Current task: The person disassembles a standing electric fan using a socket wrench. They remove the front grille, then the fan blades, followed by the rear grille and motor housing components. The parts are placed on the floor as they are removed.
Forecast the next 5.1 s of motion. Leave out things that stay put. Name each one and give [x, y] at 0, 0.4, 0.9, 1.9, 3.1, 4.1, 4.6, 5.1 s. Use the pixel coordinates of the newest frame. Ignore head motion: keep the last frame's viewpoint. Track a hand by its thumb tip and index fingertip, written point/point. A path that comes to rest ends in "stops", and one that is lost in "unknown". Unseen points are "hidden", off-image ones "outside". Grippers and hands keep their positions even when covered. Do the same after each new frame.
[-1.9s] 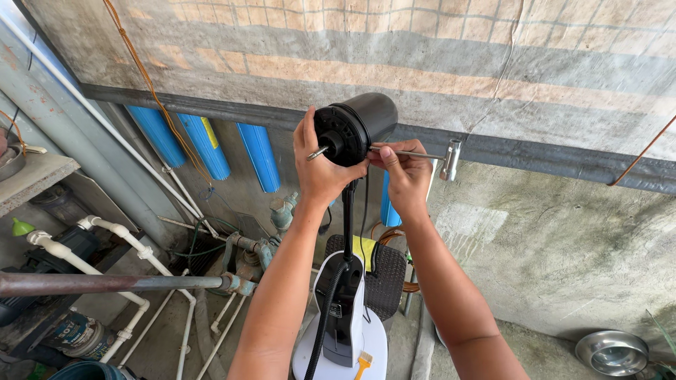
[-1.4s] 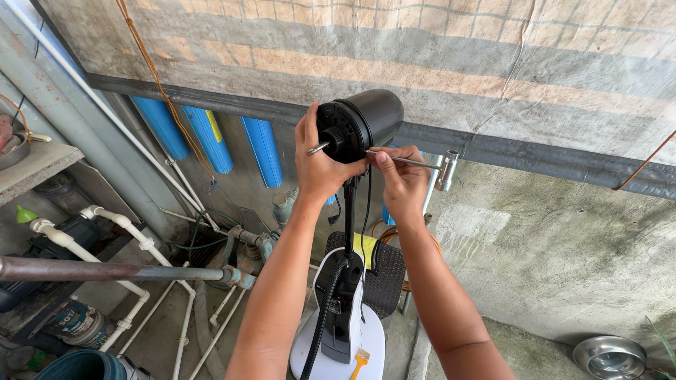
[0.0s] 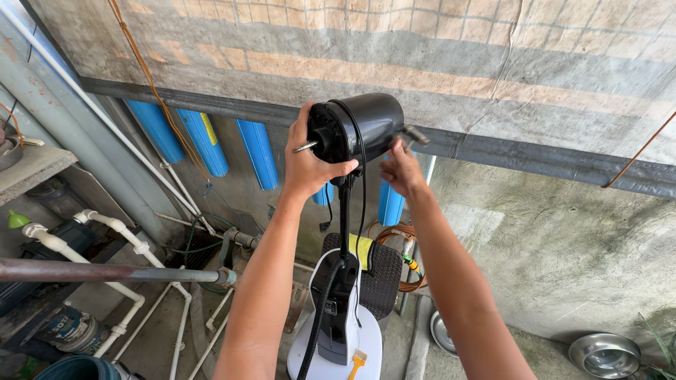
metal T-handle socket wrench: [414, 135] [399, 134] [395, 135] [401, 133] [429, 205] [429, 167] [429, 171] [412, 153]
left hand: [355, 163]/[309, 101] [352, 163]/[304, 103] [355, 160]/[300, 104] [354, 163]/[305, 100] [368, 171]/[323, 110] [356, 168]/[325, 113] [355, 168]/[326, 108] [350, 178]/[324, 110]
right hand: [397, 144]/[382, 137] [395, 138]/[363, 133] [383, 145]/[362, 134] [383, 144]/[364, 133] [415, 215]/[411, 213] [392, 149]/[401, 143] [391, 155]/[400, 147] [407, 165]/[408, 158]

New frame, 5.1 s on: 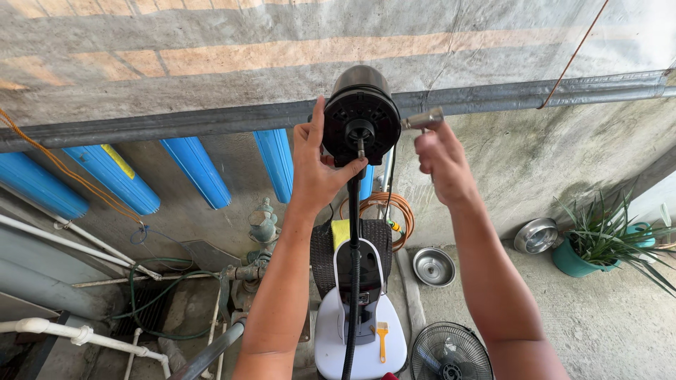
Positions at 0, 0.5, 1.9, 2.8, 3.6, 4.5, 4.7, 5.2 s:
metal T-handle socket wrench: [423, 121] [459, 146] [407, 158] [404, 148] [394, 143] [403, 149] [393, 141] [393, 156]
standing fan's black motor head: [361, 115] [359, 114] [362, 112] [370, 106] [364, 105] stops
left hand: [367, 166]/[321, 99] [354, 168]/[317, 126] [388, 143]/[395, 134] [380, 151]/[359, 77] [375, 146]/[369, 80] [393, 140]/[396, 128] stops
right hand: [426, 135]/[415, 128] [454, 142]/[445, 150] [405, 177]/[415, 163] [397, 155]/[409, 146] [402, 160]/[396, 158] [387, 147]/[414, 119] [398, 168]/[376, 136] [370, 170]/[388, 153]

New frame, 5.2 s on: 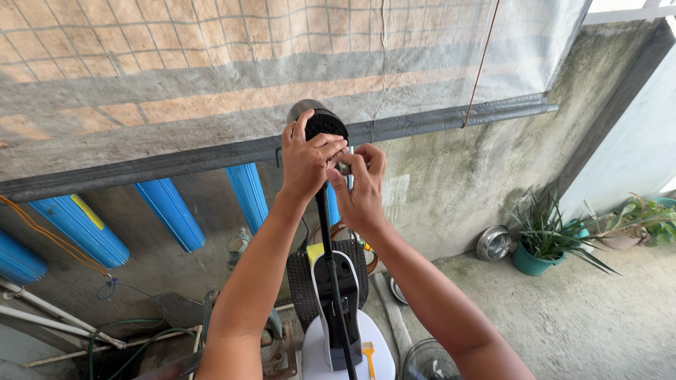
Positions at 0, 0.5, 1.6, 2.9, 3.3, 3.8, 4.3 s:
right hand: [328, 174]/[340, 160] [346, 176]/[346, 156] [362, 186]/[362, 150] [366, 171]/[366, 132] [362, 177]/[342, 164] [347, 186]/[345, 159] [351, 178]/[362, 148]

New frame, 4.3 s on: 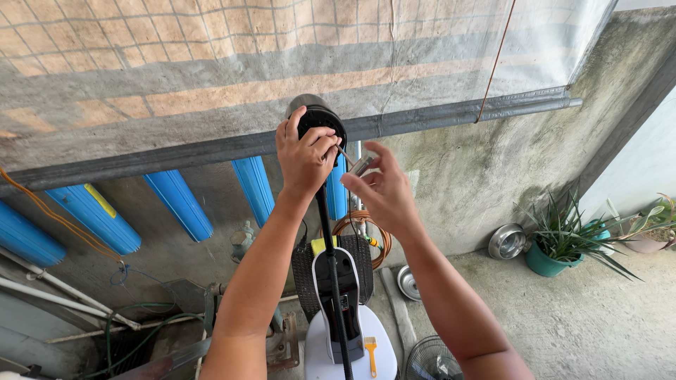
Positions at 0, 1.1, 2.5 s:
left hand: [337, 141]/[333, 143] [340, 154]/[345, 155] [337, 150]/[343, 146]
right hand: [350, 176]/[362, 145] [361, 189]/[341, 175] [362, 176]/[354, 149]

